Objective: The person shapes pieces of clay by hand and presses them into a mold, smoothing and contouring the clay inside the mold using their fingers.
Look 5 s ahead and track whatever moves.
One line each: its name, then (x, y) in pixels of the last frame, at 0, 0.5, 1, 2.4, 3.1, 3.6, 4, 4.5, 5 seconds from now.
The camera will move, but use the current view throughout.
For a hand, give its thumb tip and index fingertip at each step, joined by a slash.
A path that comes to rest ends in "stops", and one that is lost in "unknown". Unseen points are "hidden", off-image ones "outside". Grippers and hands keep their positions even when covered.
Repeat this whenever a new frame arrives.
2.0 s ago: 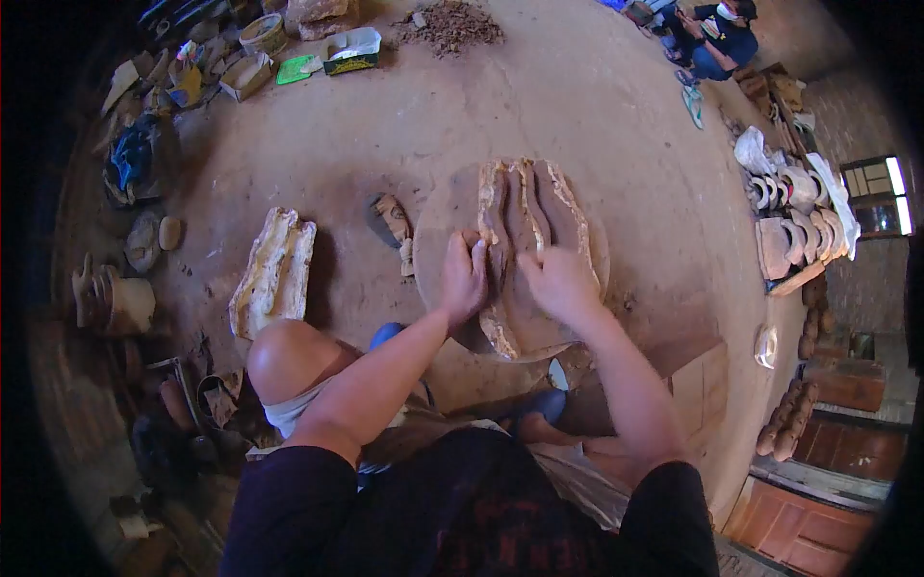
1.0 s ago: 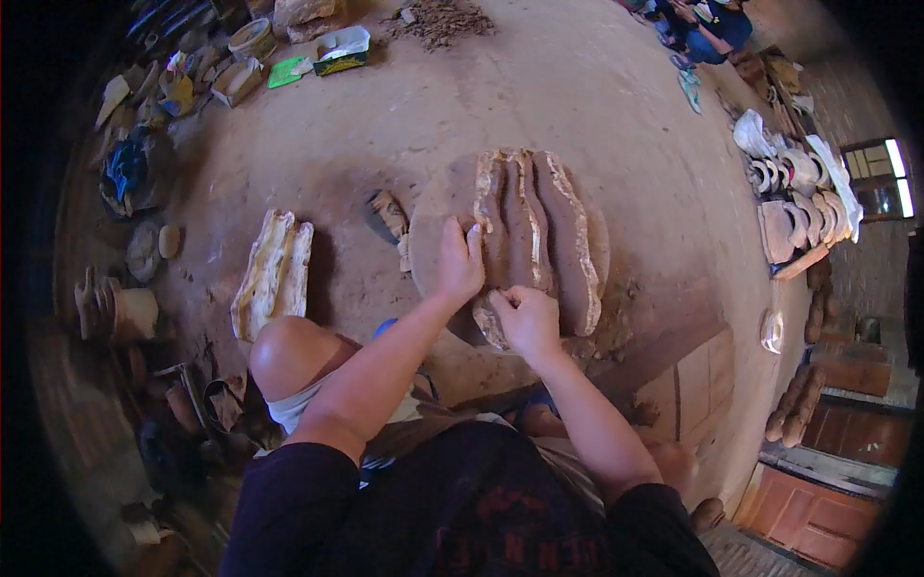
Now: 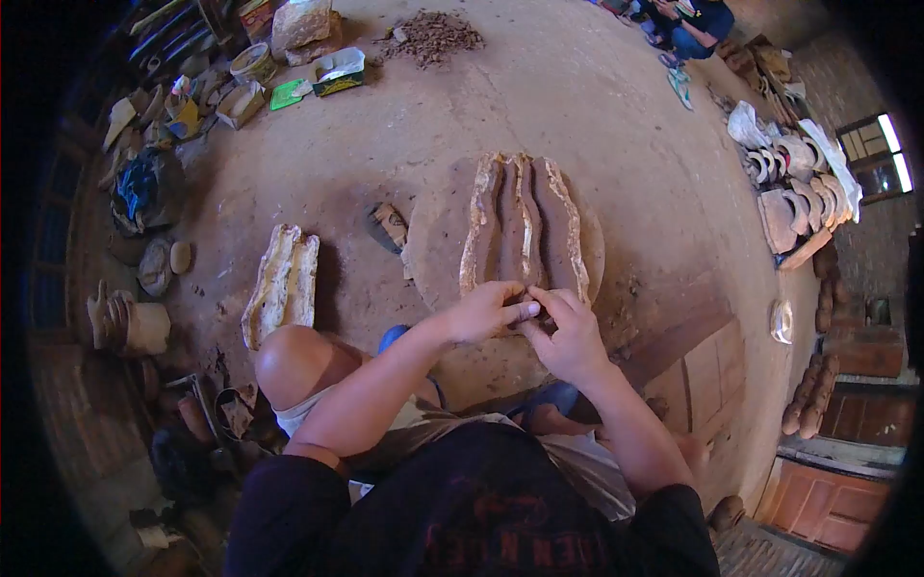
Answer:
lump of brown clay: hidden hidden hidden hidden (664, 409) (687, 404) (719, 396) (551, 399) (528, 374)
left hand: (538, 299)/(533, 314) (436, 223)/(444, 234) (460, 236)/(460, 242) (463, 231)/(457, 230) (592, 316)/(582, 325) (580, 358)/(564, 361) (664, 375)/(650, 376) (576, 387)/(552, 388) (545, 378)/(540, 356)
right hand: (531, 320)/(535, 303) (502, 249)/(508, 245) (491, 265)/(495, 257) (543, 354)/(554, 306) (679, 402)/(691, 397) (652, 403)/(655, 403) (711, 388)/(710, 366) (560, 413)/(571, 393) (535, 401)/(548, 366)

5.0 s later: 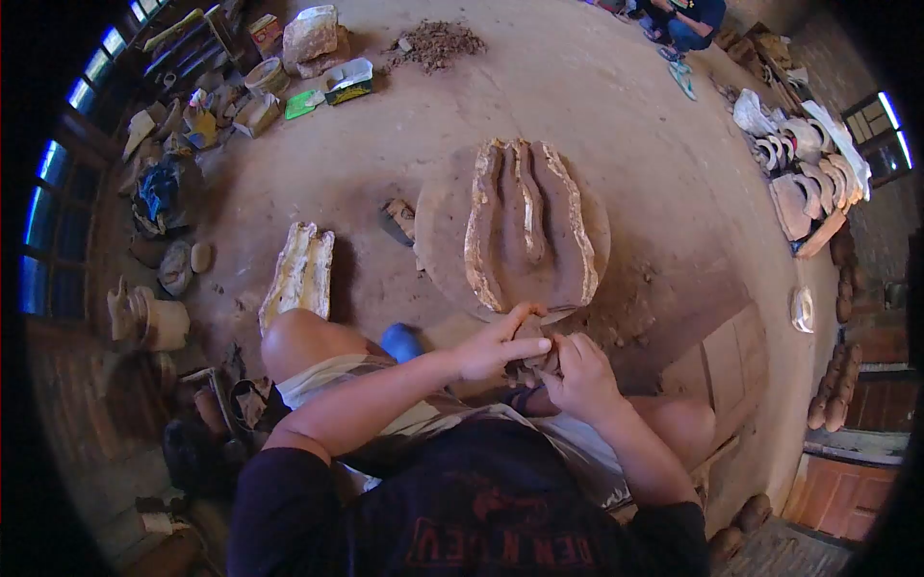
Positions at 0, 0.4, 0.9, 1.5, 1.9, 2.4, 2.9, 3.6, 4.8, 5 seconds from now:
lump of brown clay: (533, 343) (541, 336) (529, 367) (461, 301) (481, 326) (486, 329) (493, 331) (509, 335) (517, 339) (519, 337)
left hand: (547, 342)/(545, 326) (552, 345)/(544, 326) (542, 341)/(537, 366) (465, 273)/(465, 297) (497, 299)/(478, 314) (499, 302)/(484, 318) (511, 305)/(488, 321) (528, 309)/(492, 328) (536, 311)/(502, 331) (536, 310)/(502, 332)
right hand: (542, 373)/(553, 334) (542, 365)/(559, 325) (544, 383)/(555, 355) (544, 315)/(546, 306) (503, 277)/(507, 273) (515, 307)/(514, 293) (526, 361)/(525, 300) (555, 340)/(555, 287) (557, 345)/(545, 290) (589, 331)/(577, 280)

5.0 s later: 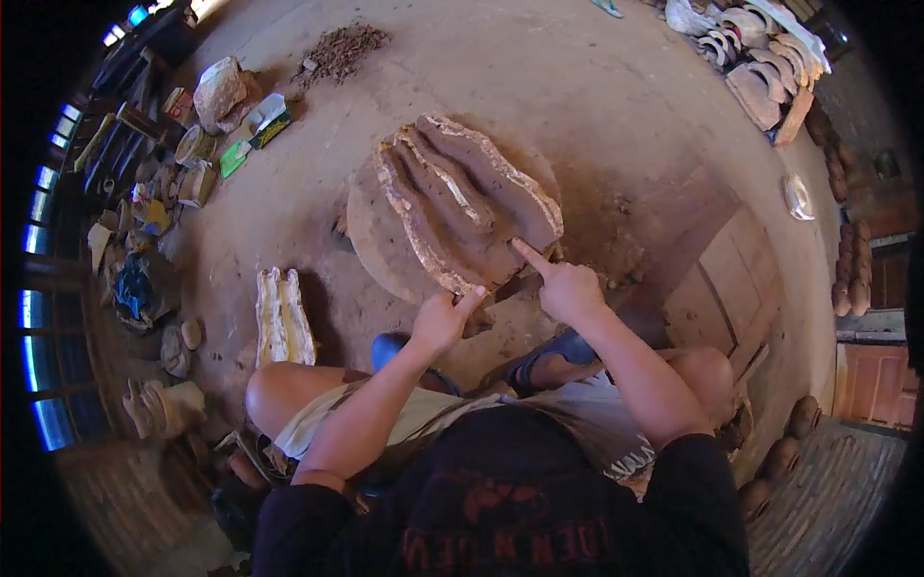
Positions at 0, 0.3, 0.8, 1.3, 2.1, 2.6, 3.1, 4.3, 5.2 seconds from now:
clay-lined plaster mold: (469, 208) (470, 207) (473, 202) (476, 203) (462, 205) stops
lump of brown clay: (476, 320) (477, 320) (477, 312) (473, 316) (484, 344) (482, 344) (433, 299) (412, 298) (420, 299)
left hand: (483, 289)/(461, 318) (482, 289)/(463, 317) (485, 281)/(465, 304) (479, 285)/(466, 308) (496, 342)/(489, 308) (483, 327)/(491, 313) (439, 280)/(430, 280) (441, 307)/(404, 285) (453, 307)/(412, 287)
right hand: (551, 291)/(521, 242) (529, 297)/(522, 238) (562, 250)/(570, 241) (490, 323)/(500, 315) (489, 366)/(498, 349) (488, 368)/(502, 347) (529, 289)/(525, 273) (473, 298)/(464, 284) (505, 314)/(493, 270)

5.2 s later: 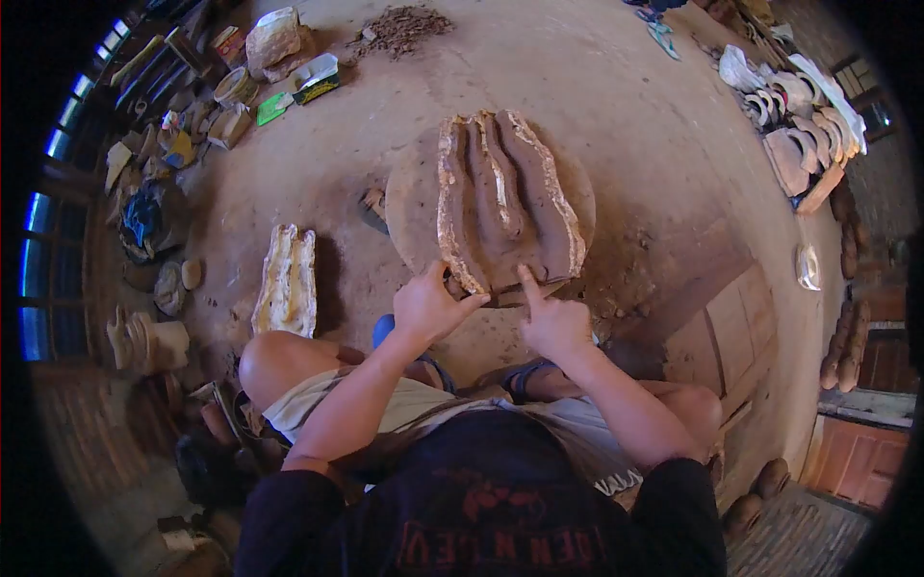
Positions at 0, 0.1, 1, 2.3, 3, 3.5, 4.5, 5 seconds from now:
clay-lined plaster mold: (507, 203) (507, 203) (512, 200) (501, 189) (494, 189) (497, 189) (500, 193) (483, 204)
round pottery turntable: (491, 215) (491, 214) (493, 212) (481, 205) stops
lump of brown clay: (452, 286) (451, 286) (471, 293) (457, 243) (450, 238) (454, 238) (438, 228) (398, 197)
left hand: (485, 300)/(445, 272) (485, 300)/(445, 272) (501, 302)/(459, 285) (480, 242)/(459, 237) (468, 239)/(453, 222) (474, 240)/(456, 224) (461, 234)/(444, 217) (423, 189)/(397, 174)
right hand: (531, 318)/(528, 273) (548, 312)/(543, 265) (508, 334)/(511, 267) (449, 150)/(462, 150) (439, 141)/(458, 146) (442, 170)/(465, 171) (485, 257)/(502, 259) (535, 276)/(541, 271)

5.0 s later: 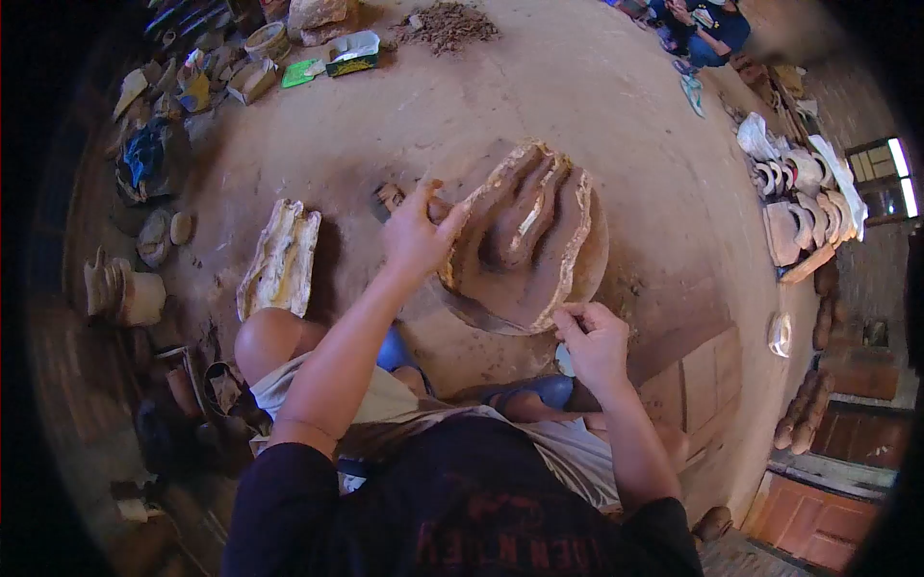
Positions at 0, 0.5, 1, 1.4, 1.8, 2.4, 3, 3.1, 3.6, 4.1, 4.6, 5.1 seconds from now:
clay-lined plaster mold: (521, 239) (513, 228) (496, 210) (507, 213) (507, 213) (506, 214) (507, 210) (506, 212) (508, 209) (517, 215) (519, 214) (524, 219)
round pottery turntable: (517, 241) (508, 242) (493, 235) (498, 228) (499, 227) (497, 228) (491, 226) (491, 228) (486, 224) (493, 232) (501, 231) (509, 238)
lump of brown clay: (436, 211) (491, 338) (375, 189) (399, 175) (407, 168) (409, 165) (413, 166) (415, 164) (416, 185) (426, 179) (431, 166) (434, 162)
left hand: (464, 210)/(439, 185) (507, 292)/(507, 327) (394, 166)/(376, 180) (429, 168)/(388, 168) (434, 164)/(394, 165) (437, 159)/(391, 162) (437, 156)/(412, 158) (438, 159)/(411, 159) (441, 173)/(409, 178) (446, 175)/(413, 176) (457, 163)/(417, 165) (462, 161)/(422, 163)
right hand: (555, 317)/(558, 312) (505, 351)/(514, 327) (494, 215)/(496, 205) (456, 165)/(453, 156) (463, 178)/(454, 175) (464, 182)/(463, 179) (463, 150)/(472, 153) (456, 156)/(465, 156) (482, 156)/(496, 158) (486, 184)/(487, 179) (515, 249)/(516, 242) (525, 302)/(521, 275)

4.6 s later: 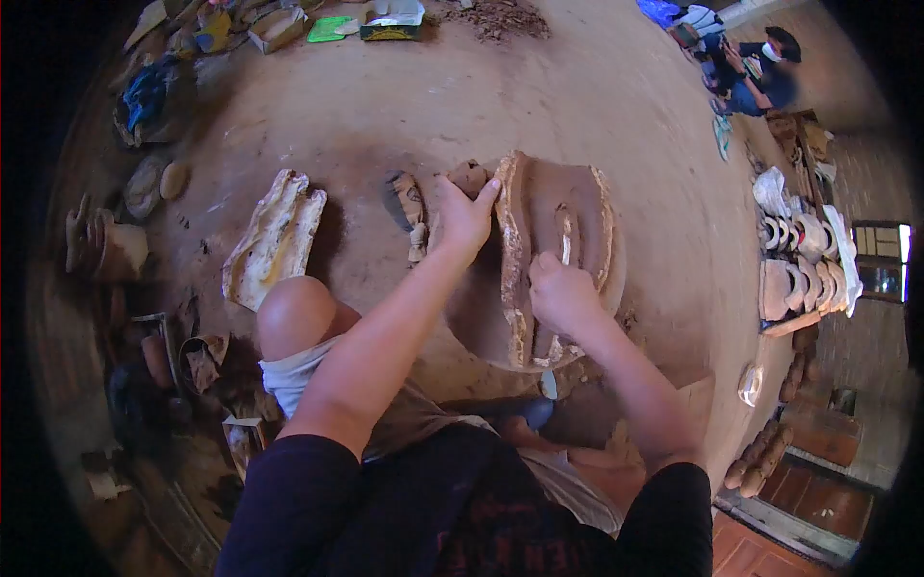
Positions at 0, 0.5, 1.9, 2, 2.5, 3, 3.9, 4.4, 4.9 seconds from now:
clay-lined plaster mold: (554, 257) (556, 260) (569, 283) (560, 274) (551, 268) stops
round pottery turntable: (531, 271) (536, 277) (558, 292) (548, 284) (533, 277) stops
lump of brown clay: (468, 179) (472, 175) (483, 277) (478, 263) (481, 262) (477, 258) (477, 260) (474, 271) (465, 249)
left hand: (498, 184)/(452, 173) (505, 184)/(457, 171) (523, 279)/(500, 275) (513, 269)/(485, 258) (510, 268)/(483, 255) (505, 264)/(480, 248) (504, 267)/(479, 254) (502, 281)/(476, 261) (492, 259)/(467, 241)
right hand: (541, 291)/(542, 282) (539, 343)/(539, 315) (604, 320)/(605, 322) (595, 289)/(597, 290) (572, 264)/(580, 272) (556, 296)/(562, 306) (546, 337)/(552, 340) (559, 310)/(566, 298) (570, 320)/(582, 277)

